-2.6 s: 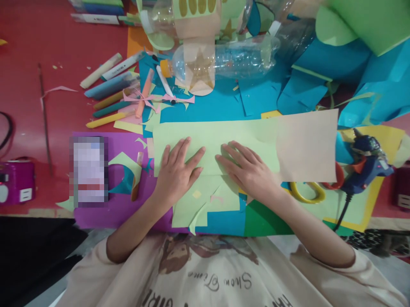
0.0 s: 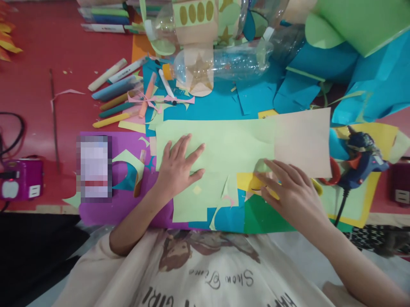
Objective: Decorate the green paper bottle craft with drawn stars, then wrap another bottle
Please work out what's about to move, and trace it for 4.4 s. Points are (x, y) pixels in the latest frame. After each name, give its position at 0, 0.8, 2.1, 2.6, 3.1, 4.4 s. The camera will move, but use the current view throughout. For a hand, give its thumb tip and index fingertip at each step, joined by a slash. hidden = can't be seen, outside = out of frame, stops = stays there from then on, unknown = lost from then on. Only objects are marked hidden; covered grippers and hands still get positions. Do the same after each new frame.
light green paper sheet: (216, 146) (215, 144) (227, 156) (256, 118) (228, 105) (216, 101)
left hand: (201, 166)/(203, 146) (205, 186)/(217, 173) (163, 186)/(166, 175) (217, 150)/(219, 137) (201, 131)/(203, 123) (181, 126)/(184, 129)
right hand: (262, 184)/(255, 176) (229, 188)/(220, 179) (273, 162)/(268, 163) (254, 173)/(255, 171) (248, 134)/(240, 143) (305, 154)/(302, 142)

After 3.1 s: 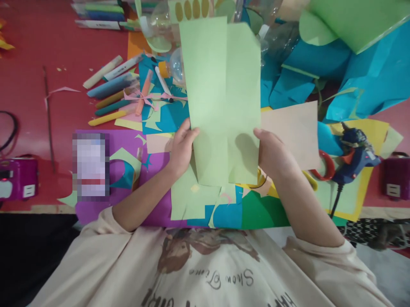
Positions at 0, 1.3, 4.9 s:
light green paper sheet: (224, 102) (213, 98) (164, 78)
yellow and red handled scissors: (316, 173) (316, 173) (262, 186)
left hand: (198, 129)/(199, 121) (178, 124)/(181, 127) (167, 127)/(160, 108)
right hand: (244, 131)/(237, 141) (300, 149)/(296, 138) (270, 198)/(244, 190)

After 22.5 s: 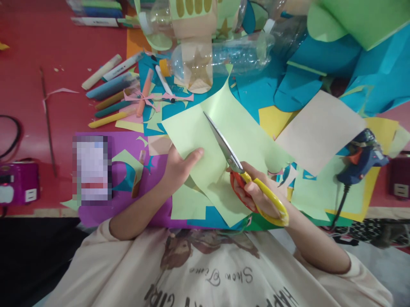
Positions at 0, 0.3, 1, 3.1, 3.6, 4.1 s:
light green paper sheet: (232, 145) (232, 145) (233, 144) (225, 124) (225, 124) (214, 141)
narrow light green paper strip: hidden hidden hidden (187, 167) (196, 178) (196, 178)
yellow and red handled scissors: hidden (245, 177) (243, 173) (313, 152) (285, 143) (287, 144)
left hand: (202, 150)/(197, 136) (202, 151)/(197, 136) (203, 151)/(199, 139) (162, 143)/(140, 117) (181, 118)/(184, 93) (164, 122)/(182, 101)

